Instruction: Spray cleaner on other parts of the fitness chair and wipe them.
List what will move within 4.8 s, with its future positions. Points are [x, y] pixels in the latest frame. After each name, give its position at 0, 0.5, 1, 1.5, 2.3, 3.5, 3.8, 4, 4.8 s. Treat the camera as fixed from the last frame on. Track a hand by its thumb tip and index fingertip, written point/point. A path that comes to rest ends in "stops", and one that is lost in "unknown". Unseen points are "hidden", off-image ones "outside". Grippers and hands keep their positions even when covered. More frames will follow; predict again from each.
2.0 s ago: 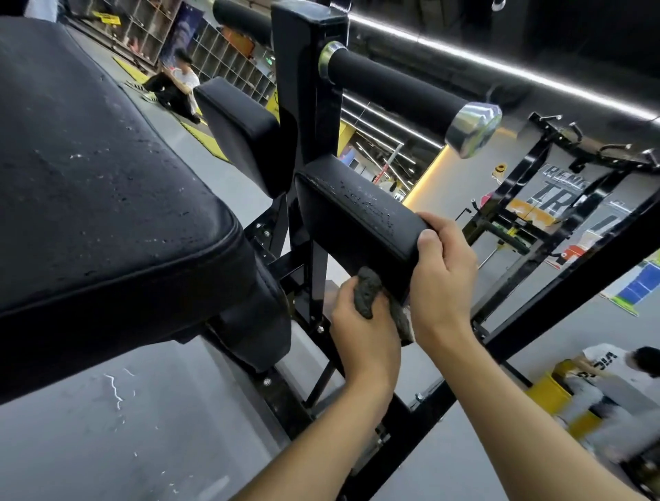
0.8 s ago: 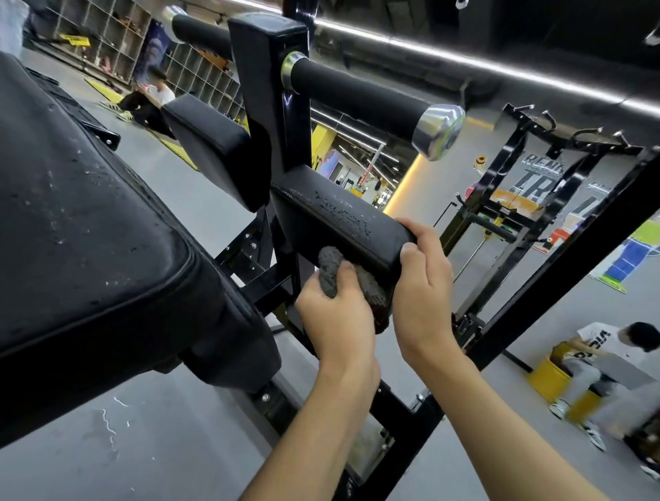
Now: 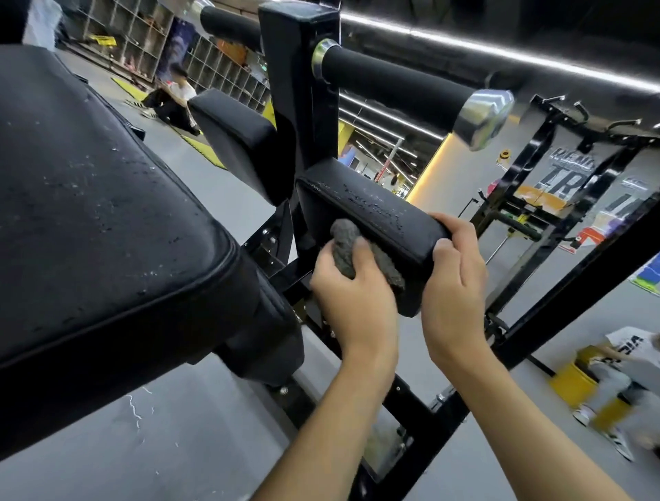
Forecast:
dark grey cleaning cloth: [359, 251] [325, 263] [305, 212] [298, 215] [445, 230] [459, 259] [446, 283] [415, 322] outside
left hand: [354, 243]/[360, 239] [332, 266]/[342, 257] [307, 211]/[297, 202] [306, 221]/[301, 216] [438, 238]/[465, 216] [432, 287]/[449, 231] [422, 286]/[435, 224] [404, 299]/[443, 252] outside
right hand: [444, 239]/[424, 215] [443, 238]/[424, 215] [444, 243]/[425, 215] [443, 241]/[424, 215] [462, 245]/[463, 200] [455, 263]/[449, 259] [447, 283]/[444, 284] [422, 318]/[417, 325] outside

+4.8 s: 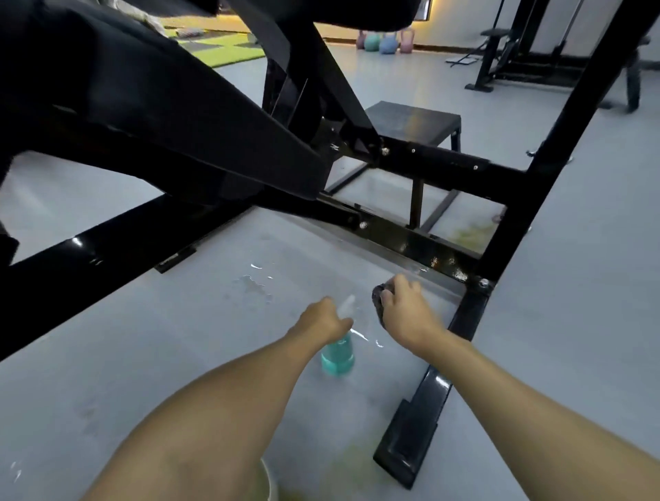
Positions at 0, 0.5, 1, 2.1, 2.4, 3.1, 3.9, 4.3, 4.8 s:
dark grey cleaning cloth: [382, 302] [382, 280] hidden hidden hidden hidden hidden outside [60, 16]
spray bottle with teal liquid: [337, 346] [352, 308] hidden hidden hidden hidden hidden outside [18, 42]
left hand: [351, 321]/[332, 315] [347, 251]/[337, 270] unknown
right hand: [386, 287]/[385, 290] [367, 240]/[374, 267] unknown

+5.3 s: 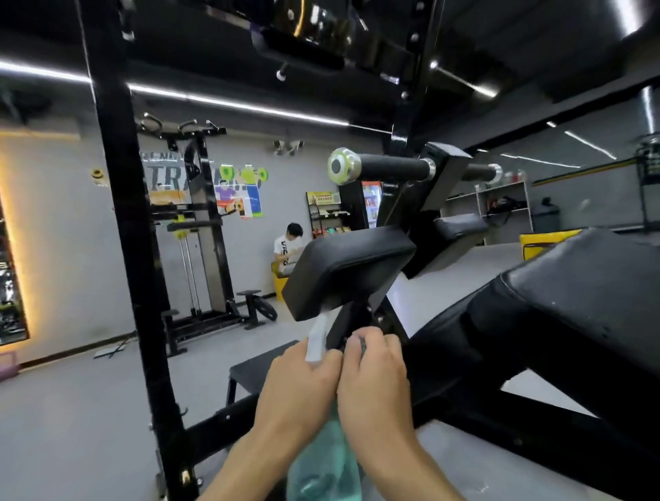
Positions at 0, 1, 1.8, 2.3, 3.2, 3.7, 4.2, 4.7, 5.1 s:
dark grey cleaning cloth: [358, 342] hidden outside [319, 410] [410, 266] [411, 270] [397, 283] [376, 299] [375, 302]
spray bottle with teal liquid: [323, 444] outside outside outside hidden hidden hidden hidden hidden
left hand: [334, 356]/[323, 374] [344, 436]/[341, 448] outside [305, 420]/[319, 416] [340, 240]/[362, 227] [339, 243]/[362, 231] stops
right hand: [356, 330]/[345, 338] [350, 426]/[347, 435] outside [315, 406]/[317, 389] [409, 269]/[419, 257] [407, 271]/[417, 265] [390, 290]/[390, 279] [367, 302]/[367, 293] [362, 301]/[364, 289]

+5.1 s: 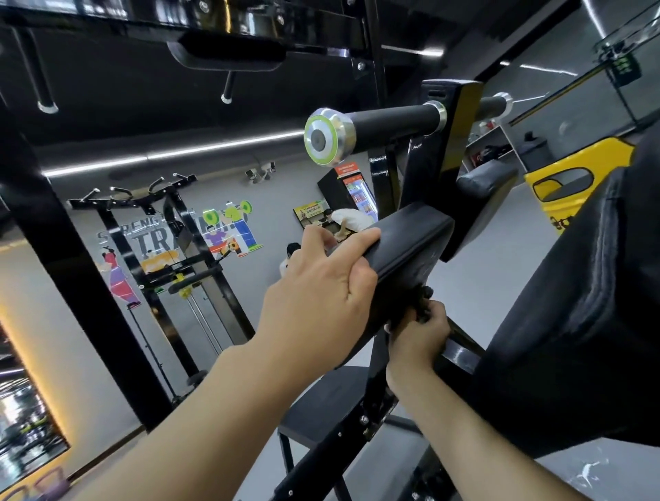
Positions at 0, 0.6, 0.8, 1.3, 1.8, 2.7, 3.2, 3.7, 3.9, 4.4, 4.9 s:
dark grey cleaning cloth: [422, 305] [428, 295] [420, 300] [427, 285] [438, 267] [410, 296] [406, 320] [393, 341] [370, 364] [366, 360] [391, 318]
left hand: [361, 252]/[381, 224] [359, 248]/[381, 222] [356, 249]/[381, 222] [361, 270]/[373, 228] [365, 270]/[373, 230] [366, 269]/[371, 231] [365, 269]/[369, 230] [365, 265]/[369, 229] [364, 269]/[369, 228] [364, 268]/[369, 229] [351, 255]/[369, 229]
right hand: [405, 309]/[402, 294] [419, 305]/[409, 293] [412, 304]/[404, 289] [415, 289]/[409, 276] [425, 276]/[421, 264] [396, 304]/[390, 296] [395, 326]/[390, 310] [378, 344]/[375, 331] [356, 362]/[351, 357] [348, 351]/[344, 353] [374, 321]/[371, 316]

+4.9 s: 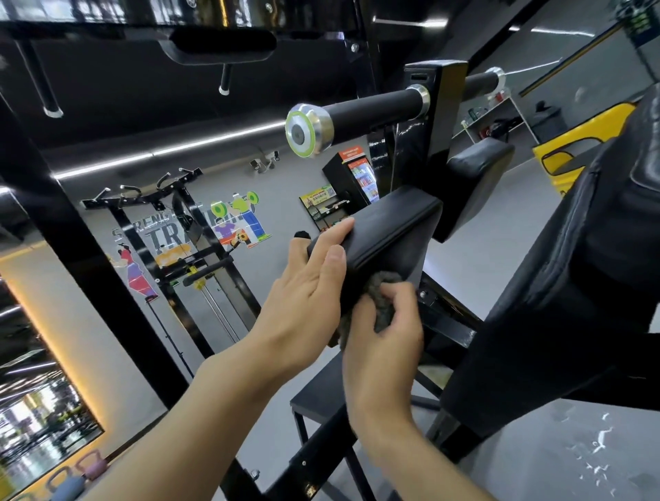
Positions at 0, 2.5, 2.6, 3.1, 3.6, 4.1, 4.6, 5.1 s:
dark grey cleaning cloth: [377, 297] [357, 210] [335, 223] [287, 293] [410, 438] outside outside hidden
spray bottle with teal liquid: hidden hidden hidden outside outside outside outside [46, 198]
left hand: [337, 241]/[355, 215] [282, 275]/[309, 258] [268, 295]/[319, 272] [252, 309]/[303, 287] [344, 436]/[375, 433] outside [379, 475]/outside [191, 235]/[145, 251]
right hand: [362, 301]/[359, 296] [363, 214]/[360, 231] [336, 232]/[329, 223] [319, 301]/[311, 297] [391, 468]/[375, 452] outside outside [90, 365]/[196, 307]

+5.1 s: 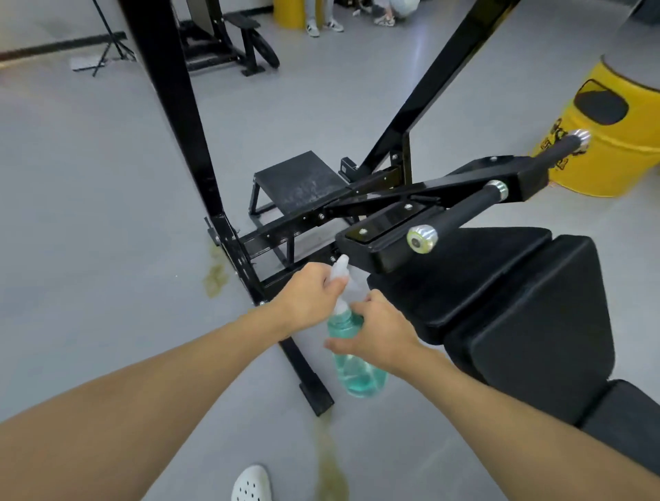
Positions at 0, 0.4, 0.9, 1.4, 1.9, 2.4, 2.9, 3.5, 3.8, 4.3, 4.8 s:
dark grey cleaning cloth: hidden hidden hidden [542, 279] [593, 256] [651, 220] outside outside outside outside [646, 173]
spray bottle with teal liquid: [353, 346] [491, 363] [495, 358] [459, 348] [531, 293] [597, 238] [635, 226] outside outside outside outside
left hand: [344, 276]/[332, 295] [483, 310]/[465, 307] [525, 264]/[493, 246] [466, 257]/[470, 273] [536, 213]/[533, 234] [612, 163]/[602, 186] [644, 156]/[650, 169] outside outside outside [590, 160]/[568, 140]
right hand: [322, 343]/[351, 333] [435, 346]/[460, 330] [470, 350]/[457, 315] [525, 285]/[510, 272] [581, 259]/[560, 252] [641, 218]/[622, 213] outside outside outside outside [644, 175]/[642, 165]

